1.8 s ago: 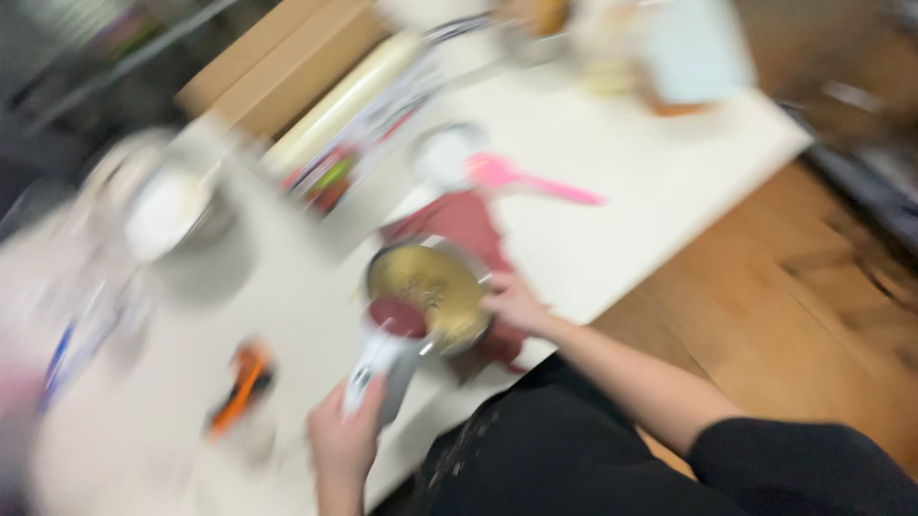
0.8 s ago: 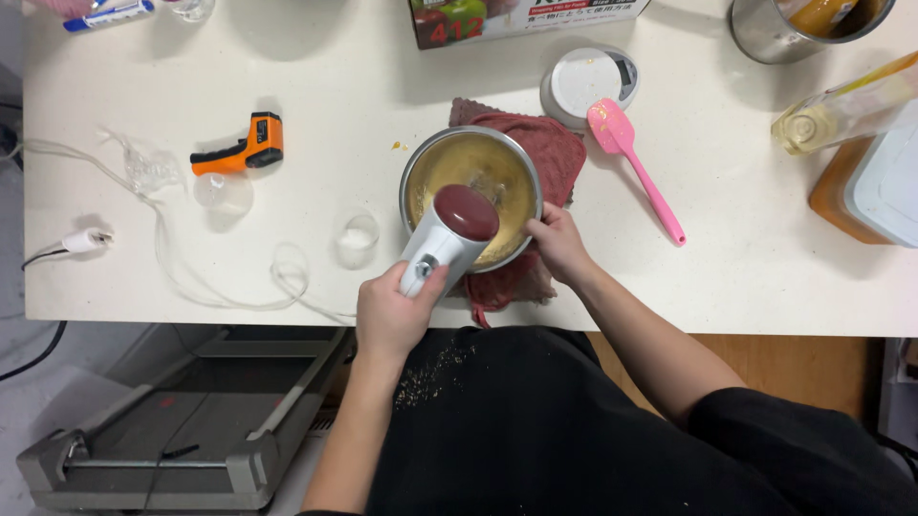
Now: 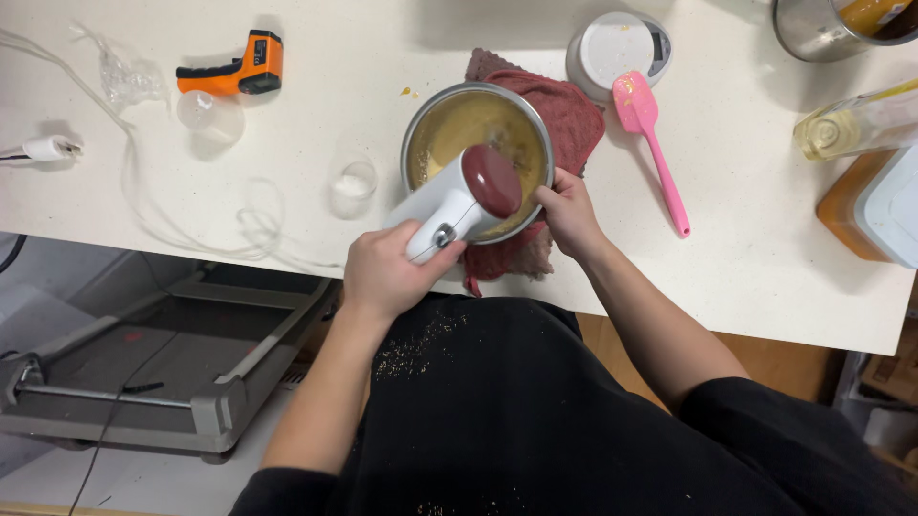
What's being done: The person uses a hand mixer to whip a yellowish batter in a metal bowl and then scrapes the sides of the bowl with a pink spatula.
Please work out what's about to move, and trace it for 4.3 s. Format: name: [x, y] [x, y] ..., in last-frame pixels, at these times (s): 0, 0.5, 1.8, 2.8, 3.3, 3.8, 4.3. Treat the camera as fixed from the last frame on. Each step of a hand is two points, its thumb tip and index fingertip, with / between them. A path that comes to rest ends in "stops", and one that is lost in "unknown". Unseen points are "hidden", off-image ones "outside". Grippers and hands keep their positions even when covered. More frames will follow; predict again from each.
white hand mixer with maroon cap: [462, 204] [448, 221] [423, 218] [445, 185] [433, 177] [443, 223] [450, 167]
left hand: [458, 237]/[425, 242] [442, 245]/[414, 259] [407, 223]/[403, 249] [432, 212]/[420, 225] [428, 206]/[400, 221] [433, 257]/[414, 258] [442, 202]/[406, 196]

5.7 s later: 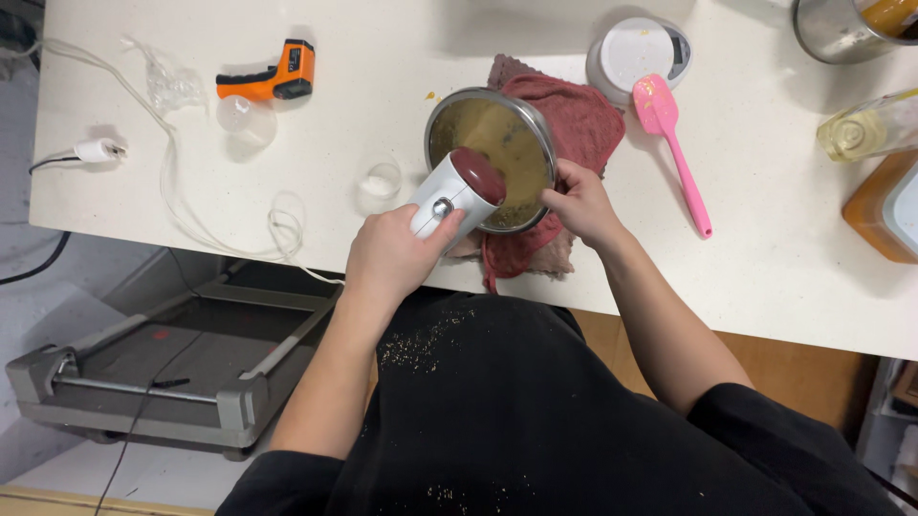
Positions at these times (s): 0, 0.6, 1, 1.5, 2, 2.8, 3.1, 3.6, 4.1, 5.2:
white hand mixer with maroon cap: [456, 198] [454, 195] [442, 182] [440, 178] [443, 173] [429, 171] [425, 165] [430, 170] [421, 164] [429, 129]
metal bowl of yellow batter: [491, 161] [502, 160] [515, 148] [525, 156] [520, 165] [498, 154] [502, 153] [494, 158] [497, 156] [490, 165]
left hand: [460, 216]/[428, 235] [453, 213]/[423, 227] [435, 198]/[411, 215] [427, 197]/[402, 213] [430, 198]/[402, 203] [425, 209]/[385, 209] [424, 210]/[381, 195] [428, 210]/[381, 200] [422, 221]/[385, 193] [424, 160]/[381, 131]
right hand: [542, 196]/[534, 183] [552, 201]/[544, 188] [557, 188]/[552, 180] [566, 195]/[563, 185] [558, 208]/[556, 199] [532, 203]/[531, 204] [533, 202]/[530, 200] [528, 204]/[528, 211] [529, 202]/[529, 209] [524, 216]/[524, 215]

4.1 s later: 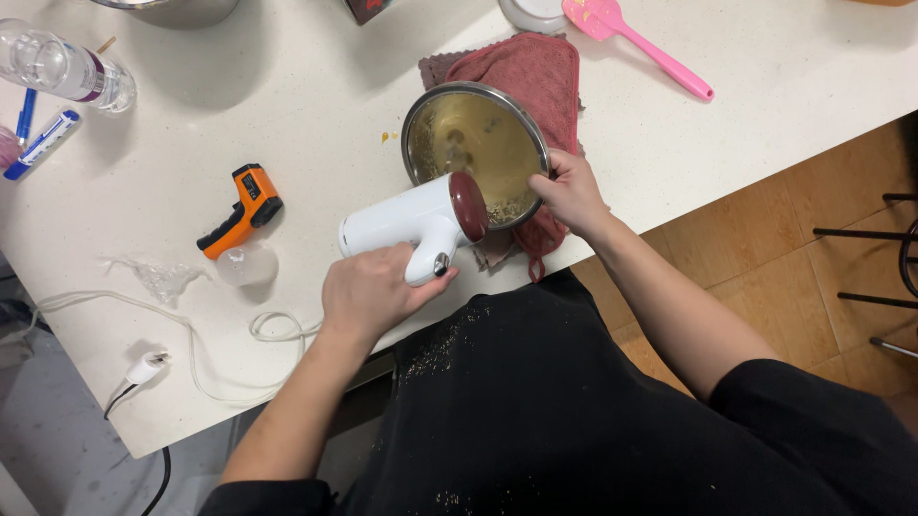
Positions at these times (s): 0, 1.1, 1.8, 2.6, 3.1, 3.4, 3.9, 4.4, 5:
white hand mixer with maroon cap: [420, 224] [408, 193] [429, 204] [437, 225] [433, 210] [443, 216] [442, 222] [458, 201] [458, 213]
metal bowl of yellow batter: [476, 156] [476, 168] [480, 176] [488, 159] stops
left hand: [454, 274]/[406, 269] [422, 223]/[369, 223] [423, 206]/[388, 228] [384, 224]/[406, 266] [445, 245]/[401, 253] [449, 252]/[407, 261] [446, 256]/[405, 257] [461, 245]/[419, 249] [451, 246]/[419, 249]
right hand: [532, 178]/[536, 184] [536, 192]/[535, 192] [540, 201]/[542, 200] [544, 189]/[540, 187] stops

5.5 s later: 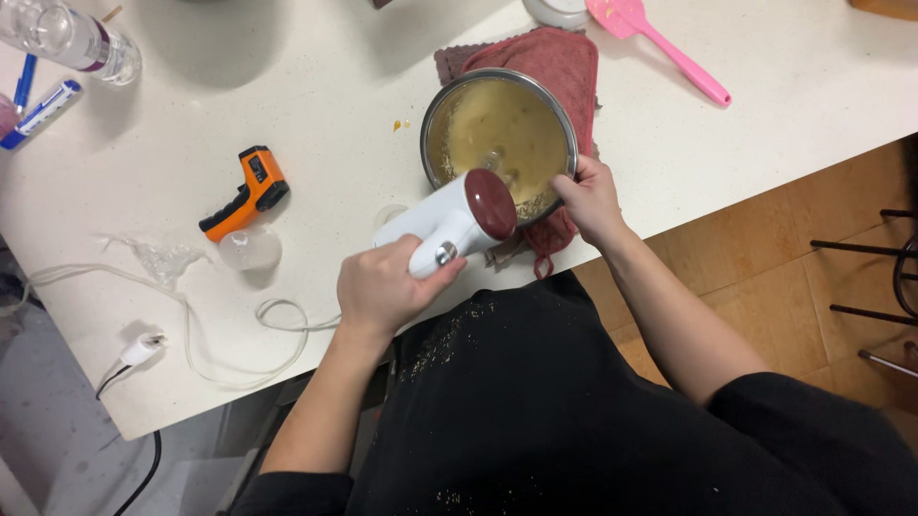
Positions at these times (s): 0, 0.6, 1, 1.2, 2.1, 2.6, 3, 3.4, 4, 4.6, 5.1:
white hand mixer with maroon cap: [456, 224] [450, 214] [450, 212] [456, 224] [491, 239] [460, 223] [473, 229] [463, 235] [468, 228] stops
metal bowl of yellow batter: [499, 148] [486, 148] [485, 149] [483, 148] [489, 150] [484, 157] [492, 145] [486, 157] stops
left hand: [464, 262]/[419, 263] [459, 247]/[420, 258] [457, 236]/[434, 254] [462, 251]/[442, 269] [498, 270]/[475, 283] [480, 263]/[459, 276] [484, 259]/[460, 277] [471, 258]/[450, 281] [481, 248]/[465, 274] [493, 250]/[467, 278] [472, 238]/[452, 265]
right hand: [552, 177]/[548, 178] [545, 173]/[550, 178] [546, 172]/[543, 171] [548, 160]/[548, 163] [555, 150]/[546, 150] [548, 154]/[539, 154] [556, 146]/[546, 140] [549, 152]/[542, 152] [548, 161]/[535, 157] stops

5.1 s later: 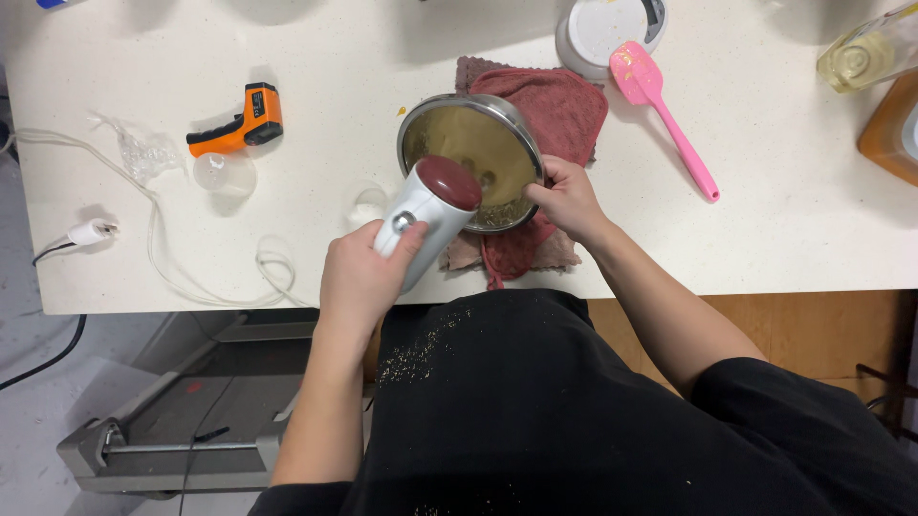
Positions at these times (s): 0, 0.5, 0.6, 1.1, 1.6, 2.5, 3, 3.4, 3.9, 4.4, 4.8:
white hand mixer with maroon cap: [427, 215] [425, 224] [426, 225] [428, 217] [427, 221] [431, 224] [434, 235] [427, 231] [409, 204] [403, 180] [426, 205]
left hand: [425, 226]/[401, 247] [396, 221]/[397, 261] [400, 221]/[400, 257] [432, 251]/[396, 258] [403, 217]/[403, 253] [429, 255]/[404, 264] [447, 275]/[410, 284] [440, 270]/[399, 280] [438, 249]/[386, 235] [443, 232]/[378, 218] [421, 230]/[386, 233]

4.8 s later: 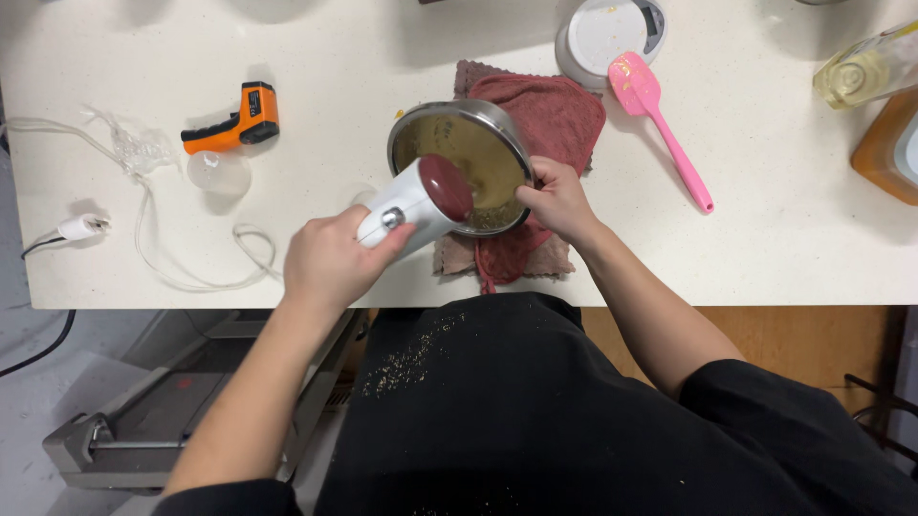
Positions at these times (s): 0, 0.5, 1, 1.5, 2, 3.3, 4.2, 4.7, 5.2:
white hand mixer with maroon cap: [416, 205] [417, 256] [418, 222] [409, 234] [419, 226] [461, 183] [343, 181] [352, 141] [358, 156]
metal bowl of yellow batter: [460, 169] [463, 168] [468, 163] [473, 179] [478, 176] [494, 178] stops
left hand: [409, 231]/[376, 232] [340, 244]/[379, 275] [405, 255]/[396, 268] [401, 255]/[382, 270] [384, 248]/[409, 251] [447, 209]/[436, 228] [299, 219]/[302, 211] [301, 164]/[306, 159] [311, 170]/[312, 154]
right hand: [521, 192]/[520, 190] [527, 195]/[517, 189] [527, 190]/[522, 187] [533, 193]/[524, 181] [555, 188]/[551, 193] [602, 242]/[605, 245] [598, 209]/[598, 214] [591, 232]/[592, 239] [586, 245]/[588, 253]

